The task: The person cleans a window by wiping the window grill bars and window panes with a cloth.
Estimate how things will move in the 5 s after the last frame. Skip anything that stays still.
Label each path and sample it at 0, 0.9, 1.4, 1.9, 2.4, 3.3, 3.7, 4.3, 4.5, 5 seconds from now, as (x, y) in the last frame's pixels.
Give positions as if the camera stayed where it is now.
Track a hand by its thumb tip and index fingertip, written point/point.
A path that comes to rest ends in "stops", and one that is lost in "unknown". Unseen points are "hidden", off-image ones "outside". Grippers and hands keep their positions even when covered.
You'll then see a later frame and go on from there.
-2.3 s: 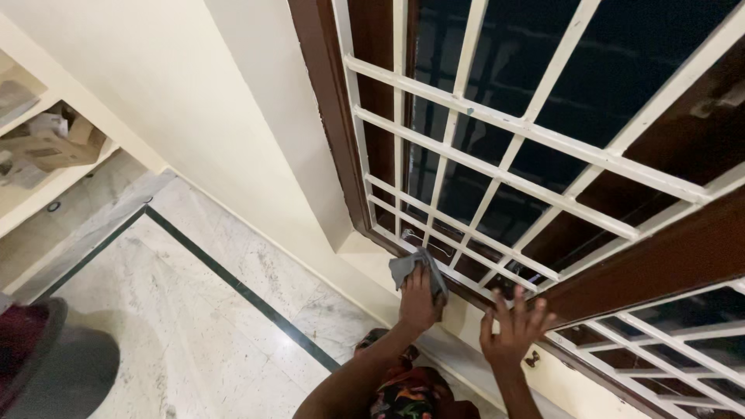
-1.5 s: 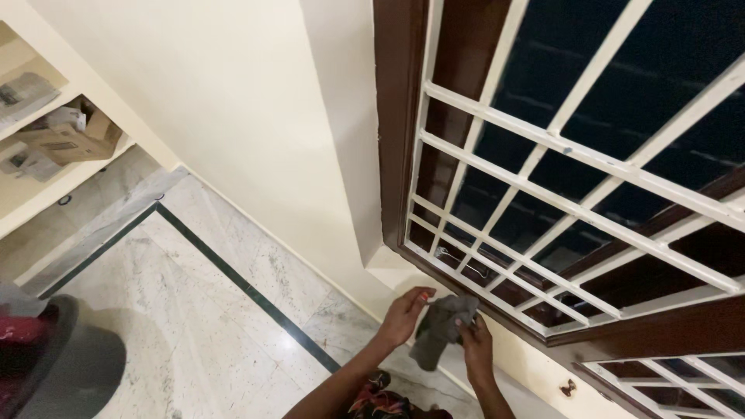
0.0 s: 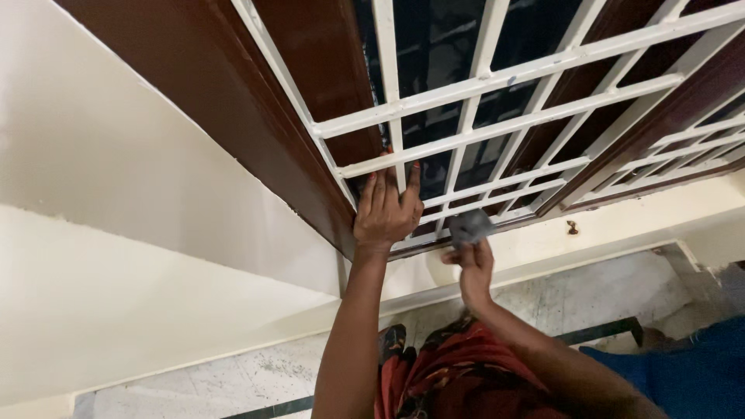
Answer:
grey cleaning cloth: (470, 227) (452, 232) (484, 219) (476, 226) (517, 240) (519, 218) (495, 234) (508, 235) (516, 233) (527, 221)
left hand: (409, 192)/(414, 163) (411, 193)/(403, 201) (415, 198)/(405, 205) (419, 203)/(405, 206) stops
right hand: (467, 245)/(462, 237) (441, 237)/(440, 243) (484, 223)/(479, 217) (474, 217)/(470, 221) (536, 252)/(533, 244) (512, 217)/(509, 207) (482, 258)/(487, 230) (531, 258)/(502, 228) (548, 250)/(521, 223) (574, 232)/(545, 205)

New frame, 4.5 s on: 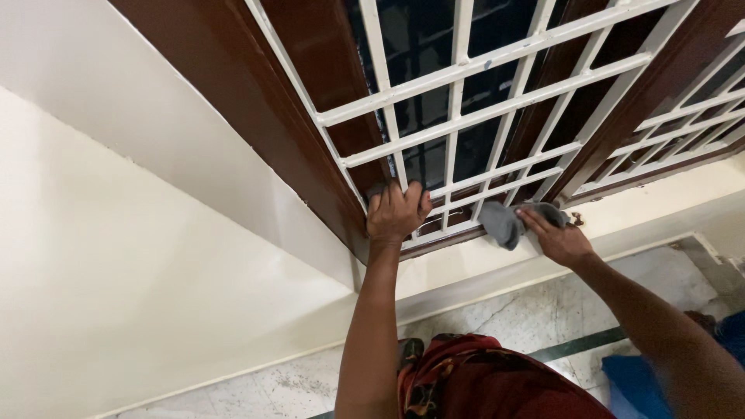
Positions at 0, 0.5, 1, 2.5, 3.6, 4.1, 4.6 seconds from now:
grey cleaning cloth: (516, 221) (525, 207) (520, 204) (503, 220) (510, 206) (511, 210) (508, 217)
right hand: (547, 234)/(519, 211) (570, 213)/(539, 191) (543, 201)/(548, 177) (511, 198)/(545, 216) (523, 184)/(557, 193) (518, 191)/(526, 196) (518, 212)/(521, 196)

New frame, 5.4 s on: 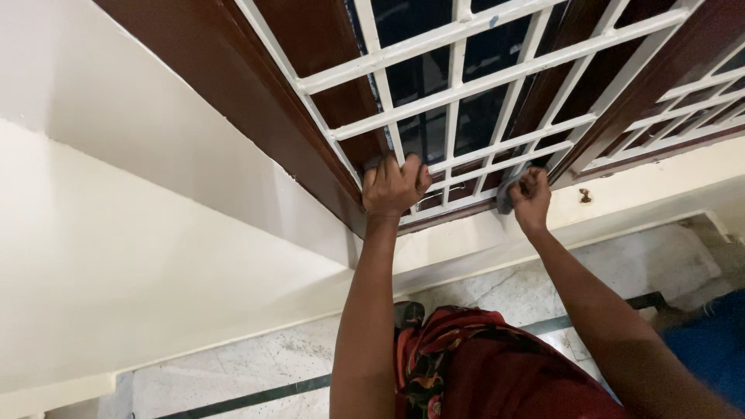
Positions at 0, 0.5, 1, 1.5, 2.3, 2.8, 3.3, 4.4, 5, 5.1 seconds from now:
grey cleaning cloth: (511, 191) (509, 188) (478, 207) (476, 197) (469, 196) (468, 216) (434, 212) (423, 227) (438, 219) (427, 212)
right hand: (514, 185)/(527, 173) (508, 177)/(527, 152) (498, 197)/(496, 182) (486, 206)/(501, 171) (480, 179)/(481, 170) (479, 225)/(473, 216) (445, 203)/(444, 200) (408, 248)/(401, 224) (431, 235)/(415, 226) (418, 234)/(408, 225)

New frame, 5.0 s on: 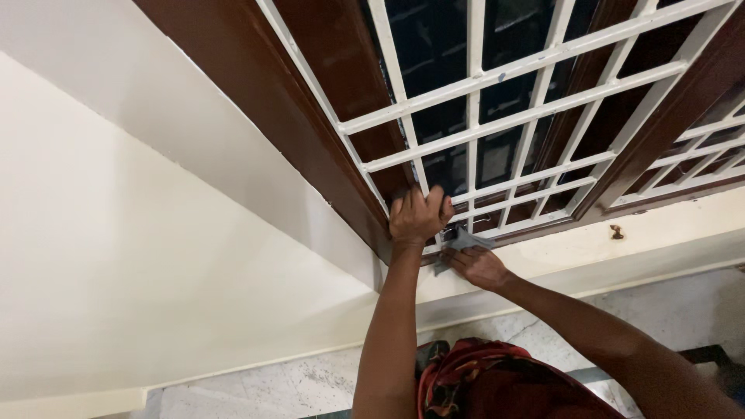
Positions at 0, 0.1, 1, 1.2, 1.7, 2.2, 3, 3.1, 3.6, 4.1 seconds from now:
grey cleaning cloth: (462, 246) (451, 238) (463, 239) (477, 241) (497, 230) (544, 222) (573, 215) (577, 208) (562, 215) (514, 200)
left hand: (446, 193)/(433, 197) (444, 193)/(432, 197) (444, 191)/(432, 194) (444, 192)/(432, 193) (445, 191)/(433, 195) (445, 191)/(433, 196) (446, 192)/(432, 197) (447, 190)/(432, 197) (446, 190)/(433, 195) (464, 210)/(434, 191)
right hand: (455, 262)/(439, 252) (442, 260)/(432, 251) (456, 266)/(452, 244) (478, 268)/(462, 245) (482, 254)/(478, 229) (530, 249)/(521, 228) (567, 243)/(555, 232) (576, 237)/(560, 219) (548, 232)/(549, 223) (479, 217)/(478, 205)

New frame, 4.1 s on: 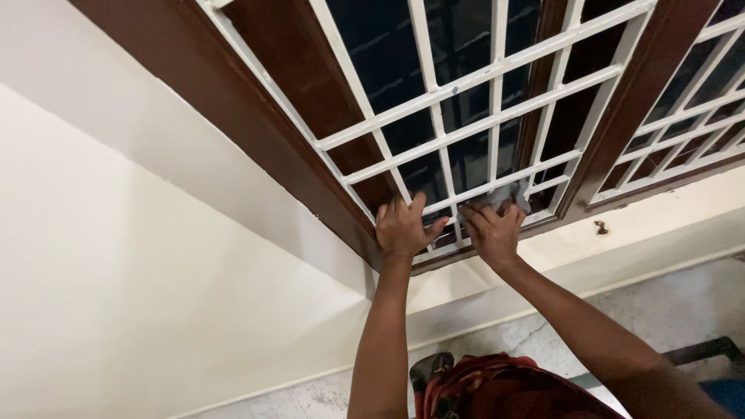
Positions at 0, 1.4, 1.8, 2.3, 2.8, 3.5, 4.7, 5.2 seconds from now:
grey cleaning cloth: (498, 203) (569, 177) (593, 199) (531, 188) (544, 189) (512, 192) (441, 245) (471, 227)
left hand: (449, 214)/(420, 199) (442, 203)/(418, 210) (441, 205)/(418, 213) (439, 202)/(416, 211) (437, 201)/(415, 210) (437, 202)/(414, 210) (446, 214)/(441, 199) (423, 192)/(440, 195)
right hand: (467, 222)/(464, 210) (570, 198)/(570, 187) (624, 195)/(626, 192) (524, 182)/(531, 173) (532, 197)/(535, 180) (482, 197)/(488, 193) (428, 263)/(420, 235) (435, 245)/(427, 231)

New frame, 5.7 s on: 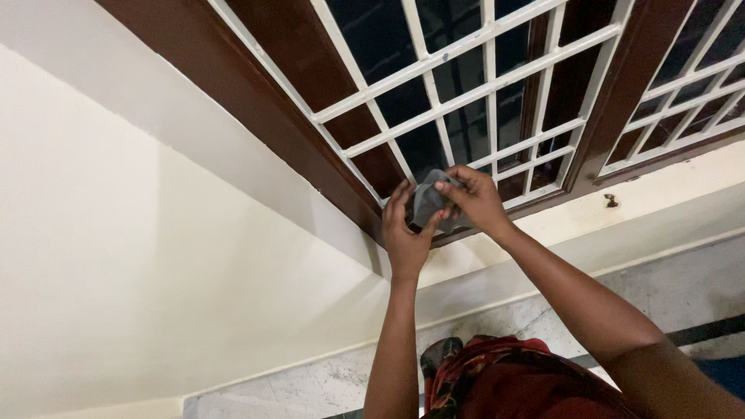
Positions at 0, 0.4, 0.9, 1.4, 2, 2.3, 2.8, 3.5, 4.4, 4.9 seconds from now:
grey cleaning cloth: (432, 198) (434, 215) (424, 195) (423, 194) (427, 181) (427, 192) (424, 182) (413, 169) (485, 179) (449, 187)
left hand: (434, 209)/(413, 187) (397, 216)/(398, 216) (434, 213)/(411, 190) (431, 212)/(408, 188) (423, 199)/(408, 179) (420, 209)/(408, 184) (423, 193)/(409, 187) (392, 183)/(366, 160) (397, 129)/(403, 140) (396, 128)/(405, 140)
right hand: (440, 186)/(439, 186) (483, 179)/(483, 180) (450, 218)/(437, 186) (438, 202)/(430, 187) (436, 198)/(436, 171) (443, 205)/(433, 178) (434, 197)/(435, 175) (388, 150)/(387, 155) (472, 192)/(477, 161) (449, 156)/(438, 136)

